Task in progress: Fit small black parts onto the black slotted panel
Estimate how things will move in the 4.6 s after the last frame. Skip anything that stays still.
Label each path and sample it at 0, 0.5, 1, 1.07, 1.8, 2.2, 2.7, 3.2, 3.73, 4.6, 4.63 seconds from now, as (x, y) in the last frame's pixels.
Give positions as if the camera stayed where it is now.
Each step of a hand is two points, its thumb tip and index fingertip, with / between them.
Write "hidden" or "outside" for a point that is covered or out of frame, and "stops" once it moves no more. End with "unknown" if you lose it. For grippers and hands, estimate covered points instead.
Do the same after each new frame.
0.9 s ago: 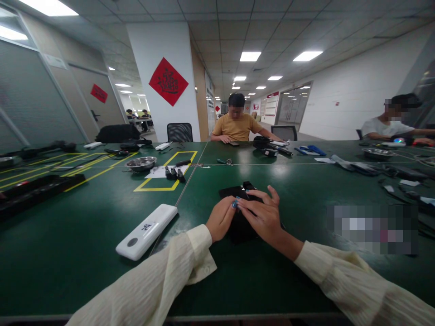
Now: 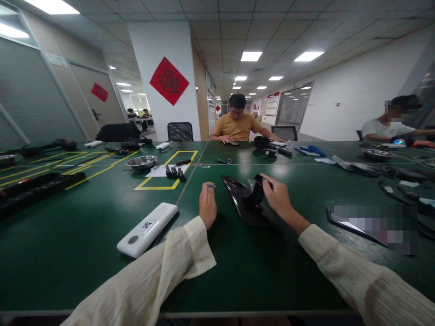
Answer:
black slotted panel: (246, 204) (244, 201) (240, 200) stops
left hand: (210, 186)/(215, 190) (228, 194)/(228, 203) (229, 198)/(231, 202) (229, 198)/(230, 203) (228, 198)/(225, 210) (228, 198)/(226, 204) stops
right hand: (264, 181)/(259, 176) (257, 193)/(250, 191) (254, 195)/(248, 191) stops

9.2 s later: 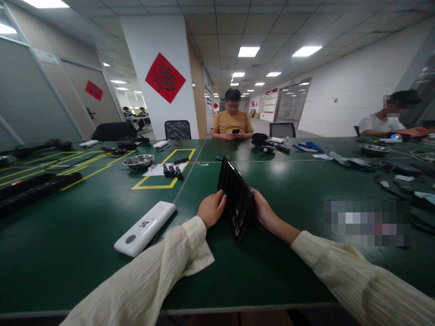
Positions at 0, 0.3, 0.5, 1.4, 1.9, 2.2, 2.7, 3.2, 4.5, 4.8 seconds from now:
left hand: (226, 196)/(225, 202) (227, 195)/(224, 204) (226, 195)/(224, 199) (225, 195)/(224, 201) (225, 196)/(224, 197) (225, 197)/(224, 196) (225, 196)/(224, 196) (225, 195)/(224, 200) (225, 196)/(223, 195) (223, 198)/(223, 193)

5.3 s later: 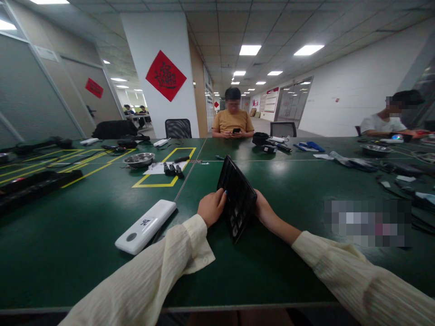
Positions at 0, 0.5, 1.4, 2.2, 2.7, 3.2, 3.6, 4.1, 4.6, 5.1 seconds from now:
black slotted panel: (237, 197) (237, 197) (236, 198) (234, 198) (225, 209) (226, 211) (226, 214) (225, 213) (227, 210) (230, 203)
left hand: (226, 194)/(224, 200) (226, 194)/(225, 202) (227, 197)/(230, 200) (228, 193)/(230, 206) unknown

